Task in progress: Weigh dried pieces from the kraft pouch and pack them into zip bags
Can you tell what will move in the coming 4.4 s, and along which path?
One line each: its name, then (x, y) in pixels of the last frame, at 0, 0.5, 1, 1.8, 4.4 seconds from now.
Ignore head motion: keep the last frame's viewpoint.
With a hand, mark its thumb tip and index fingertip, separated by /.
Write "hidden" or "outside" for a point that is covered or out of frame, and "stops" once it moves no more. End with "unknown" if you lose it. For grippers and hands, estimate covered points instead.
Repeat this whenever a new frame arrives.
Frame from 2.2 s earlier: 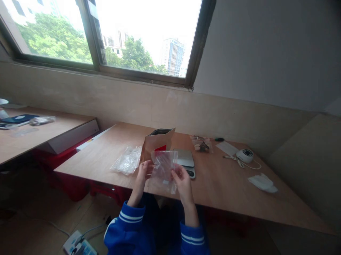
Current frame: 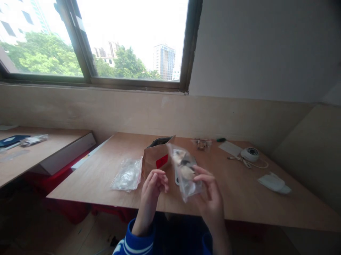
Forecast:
clear zip bag with small white label: (185, 172) (167, 204) (177, 201) (177, 187) hidden
left hand: (158, 173)/(164, 176) (165, 186)/(163, 193) (178, 192)/(177, 198) (166, 184)/(174, 180) unknown
right hand: (193, 185)/(196, 182) (179, 210)/(174, 203) (179, 193)/(179, 196) (187, 177)/(186, 176) (163, 143)/(156, 141)

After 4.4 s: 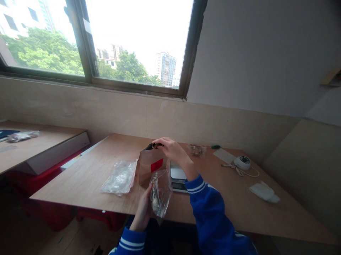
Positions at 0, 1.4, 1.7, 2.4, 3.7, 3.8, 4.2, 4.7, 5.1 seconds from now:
clear zip bag with small white label: hidden hidden hidden (172, 181) (167, 178) (167, 180) (163, 176) (156, 175) (150, 178)
thin brown dried pieces: hidden hidden hidden hidden hidden hidden (177, 177) (182, 155) (153, 143)
pale oval dried slice: hidden hidden hidden hidden hidden hidden (163, 185) (160, 183) (152, 188)
right hand: (158, 146)/(152, 144) (157, 138)/(152, 140) (162, 143)/(156, 147) (175, 172)/(178, 170) (169, 185)/(165, 175) (169, 186)/(164, 175) (170, 179)/(170, 178) (182, 154)/(182, 154) (154, 141)/(152, 143)

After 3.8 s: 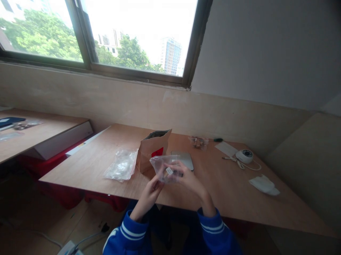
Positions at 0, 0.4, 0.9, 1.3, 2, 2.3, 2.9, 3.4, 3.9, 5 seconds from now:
clear zip bag with small white label: (167, 169) (162, 165) (156, 164) (150, 167) (153, 164) (151, 163) (143, 162) (146, 164) (169, 174) (122, 165)
thin brown dried pieces: hidden (176, 167) (183, 146) (154, 133) hidden hidden hidden hidden hidden hidden
pale oval dried slice: hidden (163, 174) (160, 173) (152, 177) (157, 173) (155, 167) (168, 126) hidden hidden hidden
left hand: (166, 183)/(167, 169) (163, 177)/(163, 167) (156, 175)/(157, 164) (146, 177)/(148, 166) (153, 177)/(153, 165) (150, 173)/(149, 162) (139, 172)/(140, 161) (141, 173)/(143, 161) (154, 183)/(158, 174) (119, 156)/(116, 154)
right hand: (168, 176)/(164, 165) (170, 169)/(170, 168) (182, 145)/(183, 145) (155, 131)/(153, 134) (163, 163)/(160, 163) (159, 172)/(156, 164) (166, 132)/(169, 125) (171, 150)/(163, 146) (178, 171)/(181, 165) (202, 145)/(204, 148)

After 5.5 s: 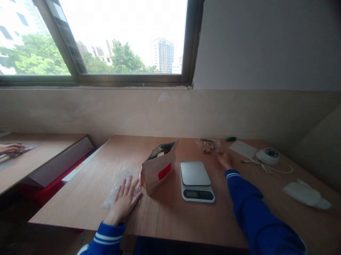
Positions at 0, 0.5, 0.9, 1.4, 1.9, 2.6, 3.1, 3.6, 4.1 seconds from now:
clear zip bag for dried pieces: (209, 147) (248, 170) (215, 232) (184, 229) (176, 224) (183, 223) (198, 219) (185, 200) (179, 199)
bunch of dark dried pieces: hidden hidden hidden hidden hidden hidden (192, 226) (180, 207) (186, 201)
left hand: (140, 191)/(138, 179) (117, 188)/(125, 185) (207, 235)/(206, 235) (182, 217)/(181, 221) (180, 222)/(180, 226) (179, 222)/(176, 231) (177, 215)/(185, 206) (172, 202)/(179, 199) (171, 199)/(172, 193)
right hand: (216, 151)/(220, 154) (265, 160)/(267, 161) (217, 193)/(216, 194) (185, 212)/(185, 209) (182, 225)/(181, 231) (200, 215)/(196, 214) (224, 210)/(215, 206) (190, 206)/(187, 202) (179, 206)/(179, 197)

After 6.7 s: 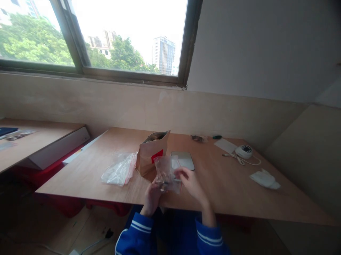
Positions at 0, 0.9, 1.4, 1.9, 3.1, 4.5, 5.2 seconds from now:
clear zip bag for dried pieces: (168, 176) (173, 184) (158, 180) (143, 176) (136, 190) (120, 168) (120, 168)
clear zip bag of dried pieces: (199, 139) (199, 139) (199, 139) (199, 139) (199, 139) (197, 140) (160, 175)
tan dried slice: hidden (180, 179) (172, 130) hidden hidden hidden hidden
right hand: (178, 172)/(174, 173) (184, 182)/(185, 177) (176, 133)/(178, 128) (177, 163)/(167, 156) (157, 197)/(157, 178) (202, 141)/(200, 140) (164, 181)/(163, 182)

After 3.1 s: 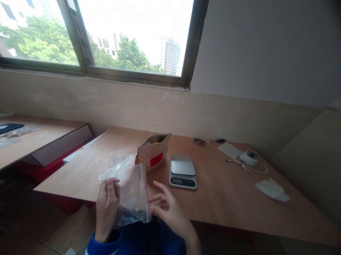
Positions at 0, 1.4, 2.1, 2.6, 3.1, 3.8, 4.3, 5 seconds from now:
clear zip bag for dried pieces: (132, 195) (118, 170) stops
clear zip bag of dried pieces: (201, 142) (199, 145) (157, 181) (160, 189) (163, 182) (166, 189) (185, 194) (168, 191)
left hand: (111, 180)/(116, 184) (137, 176)/(136, 173) (165, 195)/(163, 190) (165, 191)/(163, 199) (165, 181)/(166, 186) (166, 188)/(162, 198) (166, 187)/(173, 188) (162, 185)/(162, 182)
right hand: (152, 205)/(155, 184) (204, 146)/(202, 144) (162, 188)/(160, 187) (165, 194)/(160, 198) (167, 185)/(163, 185) (178, 185)/(176, 188) (204, 185)/(198, 184) (171, 192)/(172, 178)

